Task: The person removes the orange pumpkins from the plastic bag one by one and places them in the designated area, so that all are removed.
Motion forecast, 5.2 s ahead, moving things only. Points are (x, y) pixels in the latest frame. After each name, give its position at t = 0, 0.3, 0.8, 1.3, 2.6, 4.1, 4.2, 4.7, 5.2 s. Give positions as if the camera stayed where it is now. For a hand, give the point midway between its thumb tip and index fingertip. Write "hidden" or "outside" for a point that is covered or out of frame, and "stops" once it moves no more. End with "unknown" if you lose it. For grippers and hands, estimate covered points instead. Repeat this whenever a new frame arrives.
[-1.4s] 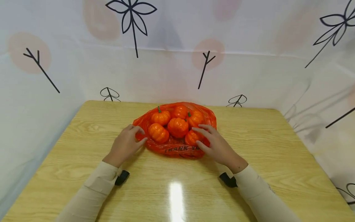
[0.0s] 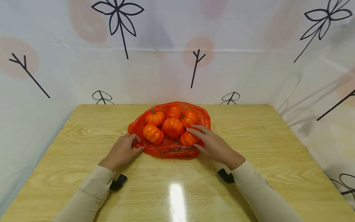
small orange pumpkin: (190, 138) (190, 137) (191, 133) (195, 126) (211, 116) (228, 113) (227, 114) (227, 118) (227, 123)
right hand: (196, 139) (197, 138) (200, 134) (205, 127) (219, 115) (238, 111) (238, 112) (237, 114) (237, 117)

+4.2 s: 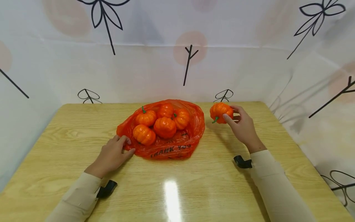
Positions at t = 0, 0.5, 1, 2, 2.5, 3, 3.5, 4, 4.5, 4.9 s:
small orange pumpkin: (221, 113) (221, 117) (220, 122) (221, 123) stops
right hand: (232, 110) (231, 112) (231, 116) (234, 118) (235, 120) (235, 120) (235, 120) (239, 118) (234, 115) (218, 118)

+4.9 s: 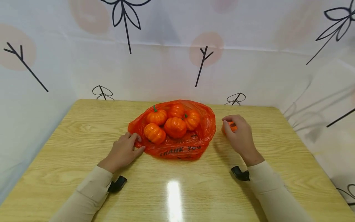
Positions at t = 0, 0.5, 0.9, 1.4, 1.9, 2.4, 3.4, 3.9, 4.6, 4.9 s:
right hand: (229, 121) (213, 118) (202, 116) (195, 120) (196, 122) (197, 122) (199, 124) (200, 124) (202, 121) (203, 121)

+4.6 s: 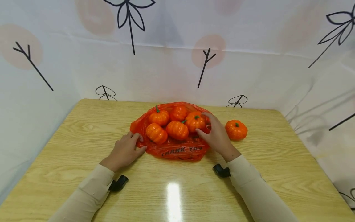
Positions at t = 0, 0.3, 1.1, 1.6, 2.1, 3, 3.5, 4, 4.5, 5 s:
small orange pumpkin: (196, 122) (197, 122) (198, 123) (199, 125) (203, 127) (213, 127) (223, 123) (232, 120) (240, 119) (245, 118)
right hand: (203, 122) (205, 122) (207, 124) (208, 126) (212, 129) (224, 130) (233, 127) (243, 123) (250, 120) (256, 120)

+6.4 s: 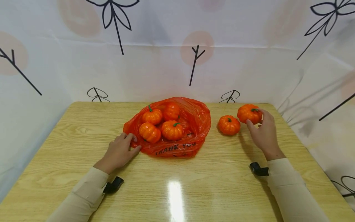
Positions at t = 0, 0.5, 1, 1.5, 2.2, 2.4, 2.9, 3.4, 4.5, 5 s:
small orange pumpkin: (250, 115) (250, 118) (249, 121) (248, 123) stops
right hand: (259, 114) (260, 117) (258, 119) (257, 122) (257, 117) (254, 116) (242, 116) (225, 111) (189, 115) (180, 125)

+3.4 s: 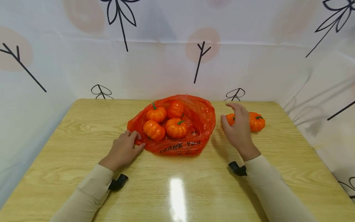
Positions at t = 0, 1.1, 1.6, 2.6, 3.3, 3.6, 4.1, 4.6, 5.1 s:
right hand: (230, 110) (194, 113) (185, 124) (184, 127) (184, 130) (185, 130) stops

